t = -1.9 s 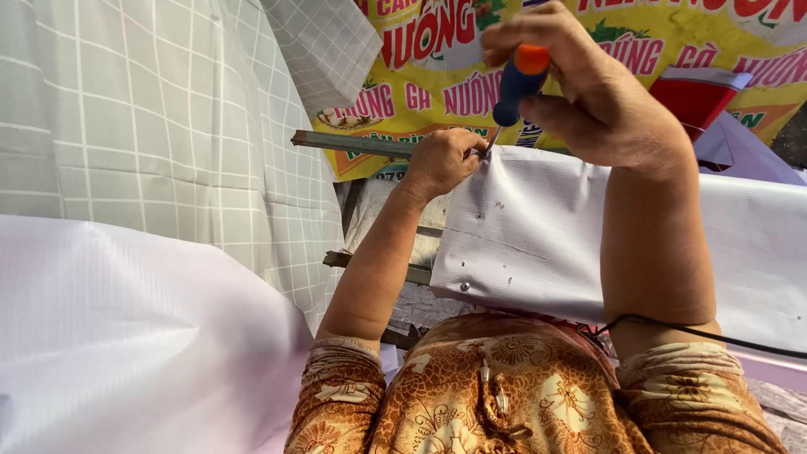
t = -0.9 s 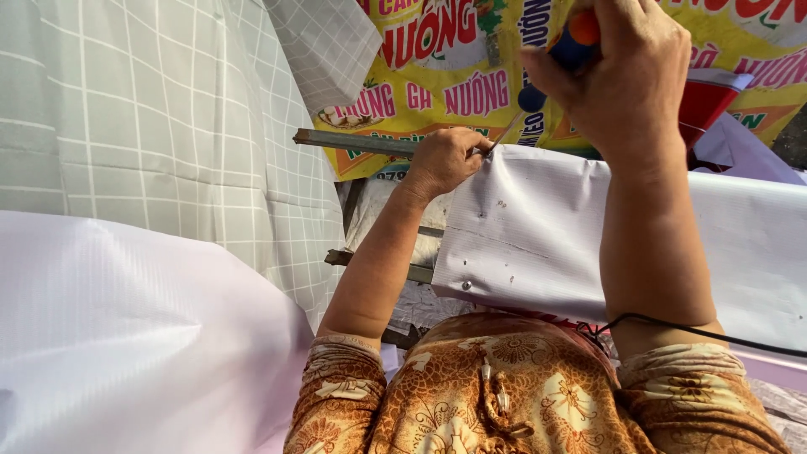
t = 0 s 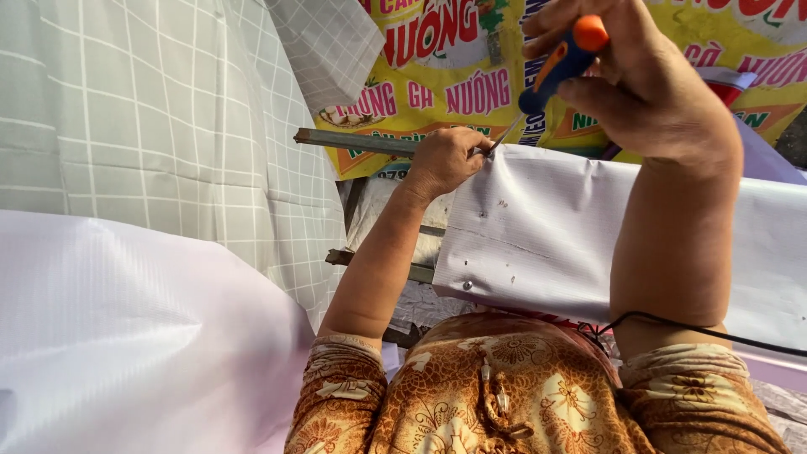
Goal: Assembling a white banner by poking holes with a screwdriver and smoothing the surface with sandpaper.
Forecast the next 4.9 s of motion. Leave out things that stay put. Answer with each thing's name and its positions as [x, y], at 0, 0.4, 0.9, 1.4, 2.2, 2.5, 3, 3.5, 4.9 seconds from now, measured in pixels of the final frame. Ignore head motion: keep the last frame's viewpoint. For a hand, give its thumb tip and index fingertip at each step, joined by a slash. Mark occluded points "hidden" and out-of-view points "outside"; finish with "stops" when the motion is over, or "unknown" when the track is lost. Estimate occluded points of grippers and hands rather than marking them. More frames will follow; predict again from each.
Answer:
blue and orange screwdriver: [538, 93] [544, 83] [539, 86] [548, 86] [536, 90] [535, 95] [534, 100] [562, 83] [520, 224]
right hand: [569, 84]/[554, 30] [530, 44]/outside [542, 54]/outside [531, 35]/[600, 5] [565, 71]/[545, 16] [506, 56]/[586, 22] [511, 59]/[540, 39] outside/[594, 15] [504, 289]/[507, 282]

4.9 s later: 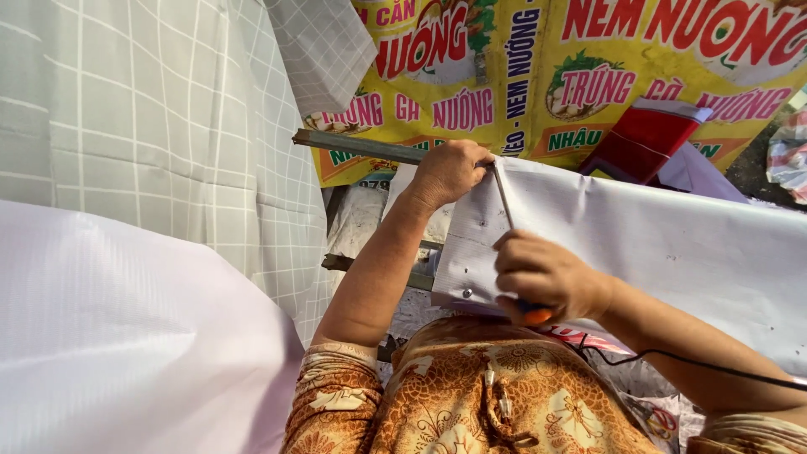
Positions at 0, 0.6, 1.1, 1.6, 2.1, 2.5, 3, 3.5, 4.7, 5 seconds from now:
blue and orange screwdriver: [514, 240] [538, 227] [500, 255] [501, 248] [503, 243] [493, 256] [571, 230] [527, 263] [567, 255] [546, 256]
left hand: [483, 170]/[492, 162] [482, 171]/[490, 164] [483, 169]/[490, 163] [484, 168]/[490, 162] [483, 168]/[488, 161] [479, 165]/[487, 161] [475, 171]/[487, 164] [475, 172]/[487, 165] [468, 159]/[481, 162] [468, 162]/[482, 163]
right hand: [498, 302]/[500, 295] [527, 279]/[531, 268] [473, 324]/[484, 319] [479, 319]/[477, 317] [497, 334]/[476, 307] [470, 313]/[475, 317] [582, 265]/[585, 233] [534, 309]/[535, 284] [581, 292]/[593, 267] [560, 290]/[570, 268]

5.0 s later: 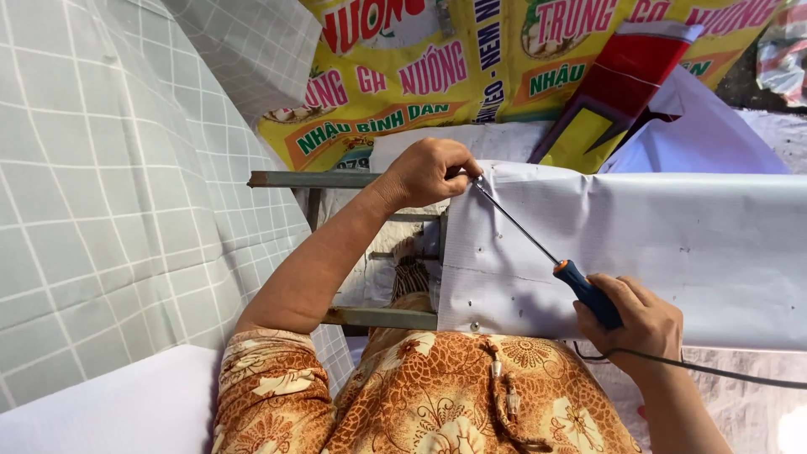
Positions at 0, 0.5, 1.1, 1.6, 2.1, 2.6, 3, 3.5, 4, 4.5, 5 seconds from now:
blue and orange screwdriver: [562, 267] [551, 279] [558, 268] [641, 220] [583, 153] [564, 145] [511, 112] [538, 124] [531, 142] [552, 169] [529, 152]
right hand: [582, 304]/[591, 280] [560, 318]/[578, 295] [572, 304]/[584, 280] [727, 236]/[770, 202] [653, 104]/[664, 84] [608, 107]/[620, 79] [492, 138]/[509, 68] [526, 157]/[540, 69] [516, 111]/[554, 56] [526, 193]/[547, 139] [574, 105]/[574, 47]

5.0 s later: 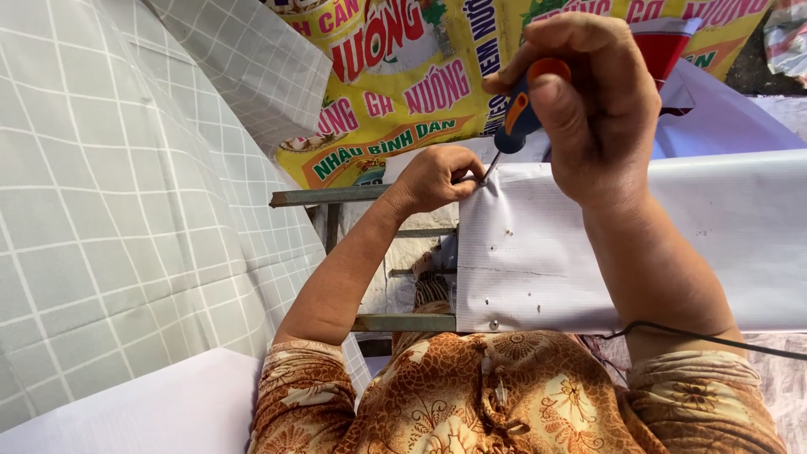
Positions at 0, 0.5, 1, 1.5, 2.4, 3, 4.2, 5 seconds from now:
blue and orange screwdriver: [512, 134] [545, 154] [515, 140] [509, 192] [504, 149] [524, 155] [527, 151] [537, 170]
left hand: [472, 184]/[480, 179] [466, 184]/[474, 182] [472, 184]/[484, 181] [476, 184]/[462, 181] [472, 183]/[484, 177] [472, 183]/[485, 176] [476, 183]/[488, 175] [468, 181]/[470, 178]
right hand: [543, 85]/[540, 38] [515, 187]/[527, 120] [503, 153]/[533, 60] [553, 169]/[503, 148] [504, 119]/[503, 64] [530, 152]/[531, 125] [601, 132]/[534, 116] [508, 204]/[504, 178]

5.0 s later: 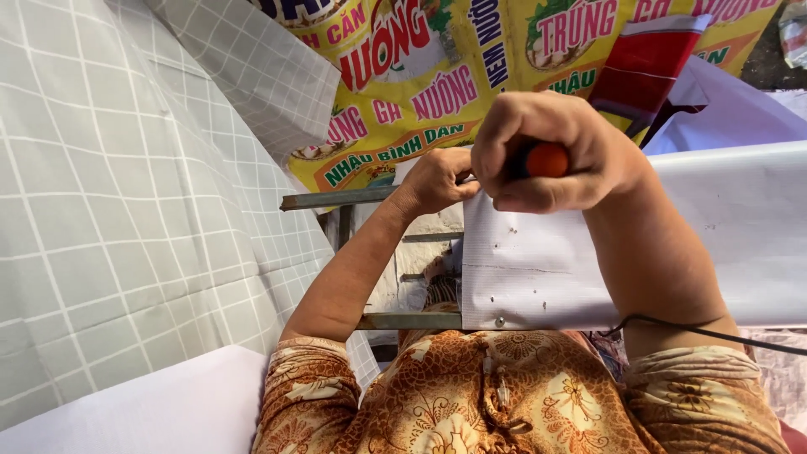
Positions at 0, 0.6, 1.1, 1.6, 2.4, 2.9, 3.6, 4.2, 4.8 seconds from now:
blue and orange screwdriver: [530, 163] [525, 148] [468, 141] [502, 146] [484, 118] [507, 131] [496, 146] [510, 139] [509, 164]
right hand: [502, 197]/[498, 172] [470, 127]/[516, 117] [438, 158]/[434, 139] [488, 110]/[529, 105] [451, 115]/[469, 89] [471, 117]/[506, 120] [485, 186]/[496, 164] [465, 152]/[504, 137] [499, 209]/[509, 202]

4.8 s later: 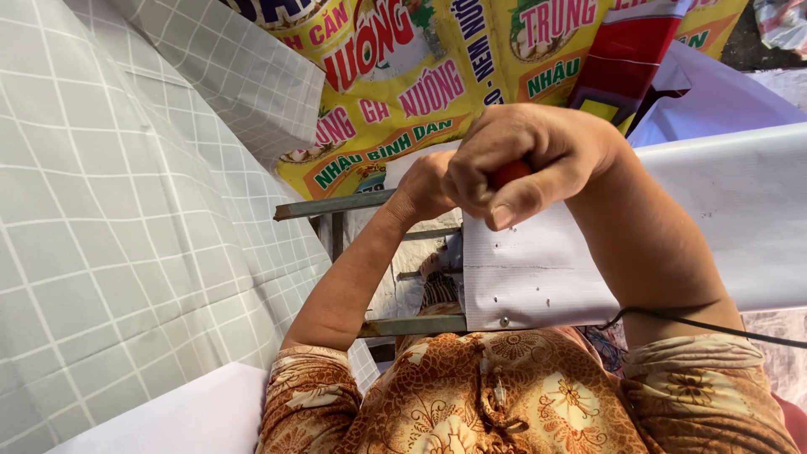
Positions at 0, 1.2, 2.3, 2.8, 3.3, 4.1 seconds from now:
blue and orange screwdriver: [507, 175] [505, 109] [480, 176] [507, 166] [505, 146] [488, 181]
left hand: [469, 188]/[461, 179] [473, 186]/[475, 179] [470, 188]/[465, 180] [471, 189]/[479, 177] stops
right hand: [499, 223]/[507, 212] [450, 121]/[519, 50] [473, 219]/[466, 159] [476, 191]/[518, 126] [474, 178]/[500, 79] [475, 241]/[545, 143]

